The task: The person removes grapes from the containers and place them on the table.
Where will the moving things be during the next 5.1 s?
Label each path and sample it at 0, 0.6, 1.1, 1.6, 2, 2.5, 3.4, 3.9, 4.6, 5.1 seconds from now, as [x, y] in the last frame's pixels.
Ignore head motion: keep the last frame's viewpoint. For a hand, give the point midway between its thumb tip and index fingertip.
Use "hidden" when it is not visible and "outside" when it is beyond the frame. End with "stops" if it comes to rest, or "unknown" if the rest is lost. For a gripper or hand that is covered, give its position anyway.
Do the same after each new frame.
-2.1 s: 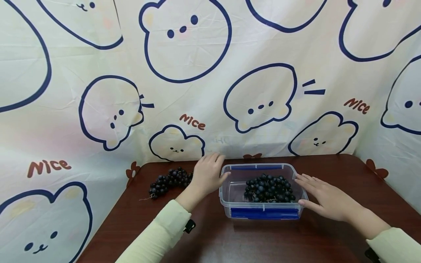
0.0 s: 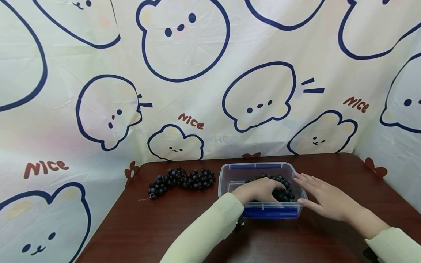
bunch of dark grapes: [278, 194] [278, 194] [279, 196] [279, 195] [278, 194] [276, 188] [272, 179] [267, 174] [263, 169] [255, 162]
left hand: [280, 197] [276, 197] [276, 196] [273, 196] [275, 198] [272, 189] [268, 169] [264, 164] [261, 157] [252, 150]

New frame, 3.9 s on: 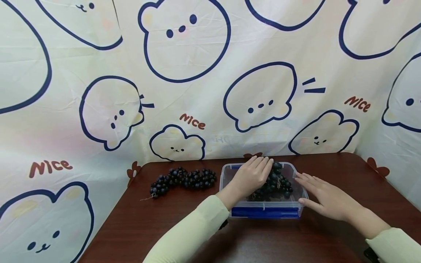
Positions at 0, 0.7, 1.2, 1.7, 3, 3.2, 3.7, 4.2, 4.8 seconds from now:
bunch of dark grapes: [267, 173] [263, 167] [254, 161] [235, 156] [199, 171] [198, 175] [199, 186] [201, 196] [201, 203]
left hand: [265, 164] [262, 157] [253, 150] [233, 145] [195, 162] [192, 166] [194, 177] [198, 185] [201, 190]

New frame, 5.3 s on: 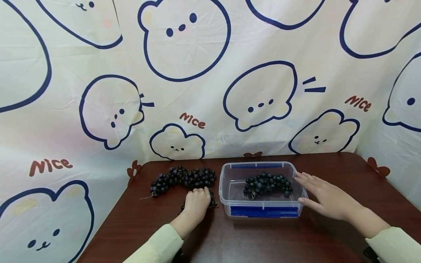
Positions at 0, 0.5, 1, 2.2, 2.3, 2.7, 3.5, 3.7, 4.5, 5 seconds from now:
left hand: [201, 193] [203, 196] [204, 195] [218, 173] [222, 172] [238, 171] [263, 178] [266, 179] [267, 181] [265, 184]

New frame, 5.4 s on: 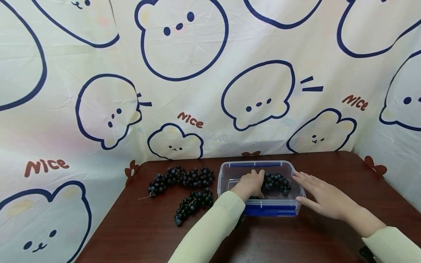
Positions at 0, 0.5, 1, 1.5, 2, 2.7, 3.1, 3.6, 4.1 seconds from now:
bunch of dark grapes: [268, 183] [268, 184] [268, 184] [268, 184] [267, 177] [265, 173] [261, 171] [255, 165] [248, 161]
left hand: [260, 184] [257, 185] [257, 184] [258, 178] [259, 169] [258, 163] [254, 158] [248, 151] [243, 145]

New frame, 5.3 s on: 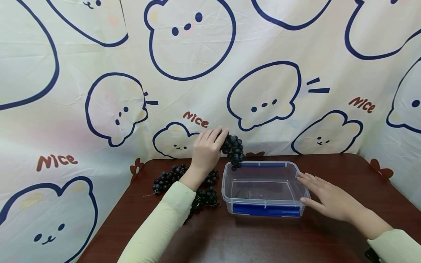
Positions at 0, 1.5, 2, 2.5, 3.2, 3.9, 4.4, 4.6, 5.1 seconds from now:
bunch of dark grapes: [230, 145] [174, 158] [166, 167] [164, 177] [164, 186] [161, 195] [161, 201] stops
left hand: [219, 132] [160, 147] [152, 158] [151, 168] [149, 185] [148, 200] [148, 203] [148, 205] [149, 207]

